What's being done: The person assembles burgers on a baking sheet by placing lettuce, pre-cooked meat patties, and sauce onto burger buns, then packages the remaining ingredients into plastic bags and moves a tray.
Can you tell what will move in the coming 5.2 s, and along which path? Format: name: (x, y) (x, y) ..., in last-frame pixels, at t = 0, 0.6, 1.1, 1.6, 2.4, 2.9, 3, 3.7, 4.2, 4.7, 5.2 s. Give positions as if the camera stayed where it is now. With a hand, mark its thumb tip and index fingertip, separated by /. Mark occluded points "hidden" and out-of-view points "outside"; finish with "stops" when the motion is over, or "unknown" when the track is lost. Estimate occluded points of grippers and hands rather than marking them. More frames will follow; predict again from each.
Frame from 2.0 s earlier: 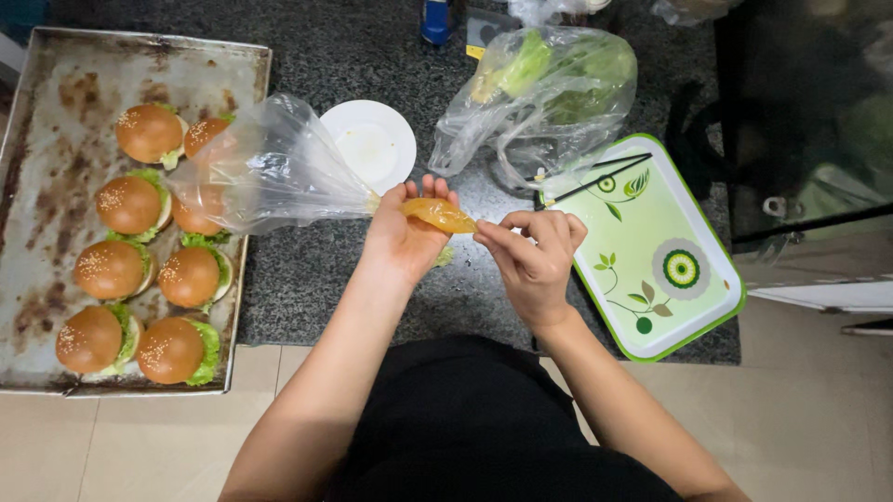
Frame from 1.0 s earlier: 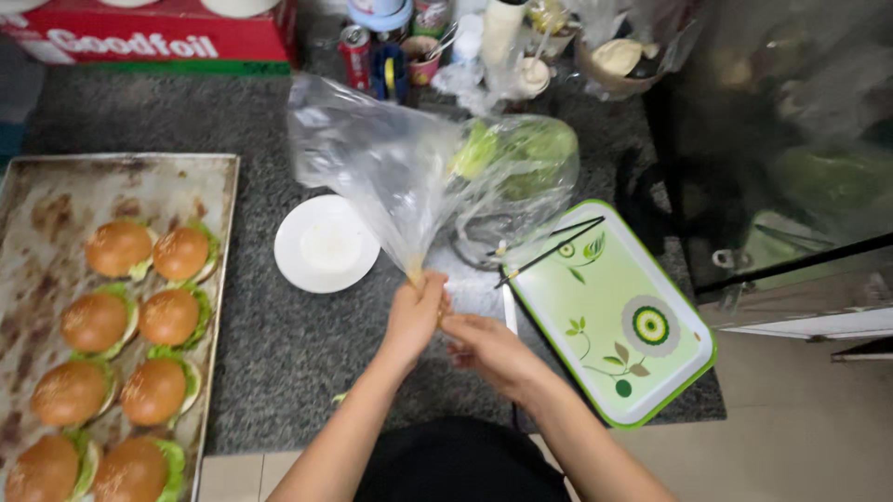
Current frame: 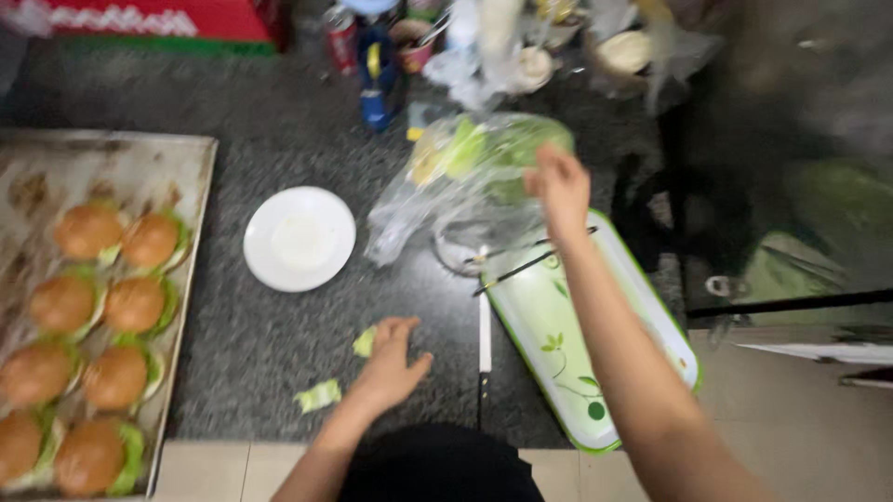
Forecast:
roundish lettuce scrap: (366, 342) (344, 358) (366, 355) (434, 237) stops
elongated lettuce scrap: (318, 396) (321, 399) (354, 368) (397, 265) stops
pair of black chopsticks: (523, 262) (523, 262) (523, 262) (523, 262) (523, 262) (523, 262) (523, 262) (523, 262) (528, 240) (523, 211) (552, 231)
green and white floral tray: (579, 332) (579, 332) (579, 332) (579, 332) (585, 311) (584, 292) (584, 288) (596, 310) (609, 317) (608, 323) (590, 328)
left hand: (428, 358)/(411, 319) (322, 413)/(316, 387) (361, 379)/(352, 347) (338, 300)/(330, 289) (396, 244)/(390, 217) (491, 234)/(525, 228) (471, 214)/(504, 202) (467, 210)/(466, 209) (511, 239)/(520, 224) (509, 220)/(520, 203) (552, 269)/(553, 258)
right hand: (543, 153)/(537, 155) (359, 374)/(348, 334) (380, 352)/(380, 337) (434, 318)/(433, 306) (512, 321)/(510, 310) (490, 327)/(488, 319) (489, 322)/(488, 315) (511, 318)/(510, 309) (518, 329)/(517, 322) (525, 331)/(522, 326) (532, 295)/(512, 274)

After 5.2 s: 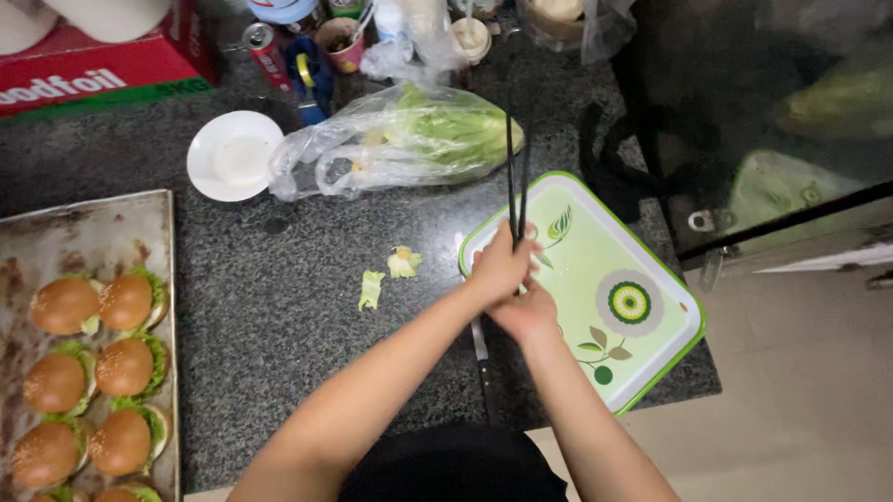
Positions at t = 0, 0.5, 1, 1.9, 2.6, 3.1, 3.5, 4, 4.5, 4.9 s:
clear plastic bag of lettuce: (402, 139) (402, 139) (402, 139) (402, 139) (402, 139) (420, 117) (450, 155) (332, 155) stops
pair of black chopsticks: (518, 199) (455, 218) (492, 189) (458, 182) (458, 182) (458, 182) (458, 182) hidden hidden hidden
green and white floral tray: (586, 290) (588, 281) (588, 284) (583, 281) (282, 398) (200, 356) (224, 347) (245, 352) (195, 417) (114, 484)
left hand: (529, 238)/(529, 226) (428, 253)/(426, 240) (461, 232)/(459, 212) (440, 225)/(434, 222) outside/(197, 476) (184, 457)/(220, 442) (202, 437)/(233, 422) (206, 474)/(243, 446) outside outside
right hand: (520, 270)/(493, 253) (574, 315)/(575, 305) (656, 329)/(698, 346) (639, 324)/(647, 309) (369, 280)/(373, 246) (366, 154)/(367, 71) (441, 197)/(448, 190) (367, 234)/(357, 168) (263, 276)/(267, 269) (183, 333)/(197, 320)

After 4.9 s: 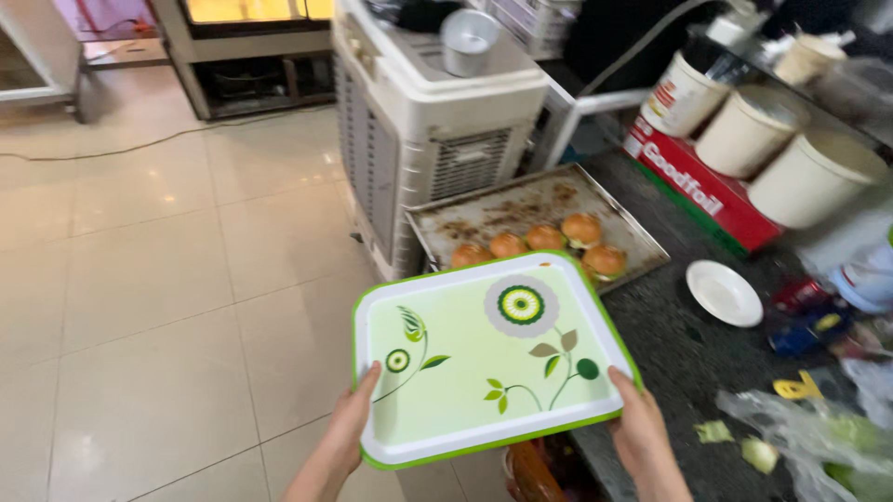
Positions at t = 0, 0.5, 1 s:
green and white floral tray: (491, 357) (403, 364) (522, 455)
left hand: (376, 367)/(384, 379) (290, 394)/(301, 395) (428, 397)/(434, 402)
right hand: (616, 370)/(607, 366) (537, 359)/(526, 352) outside

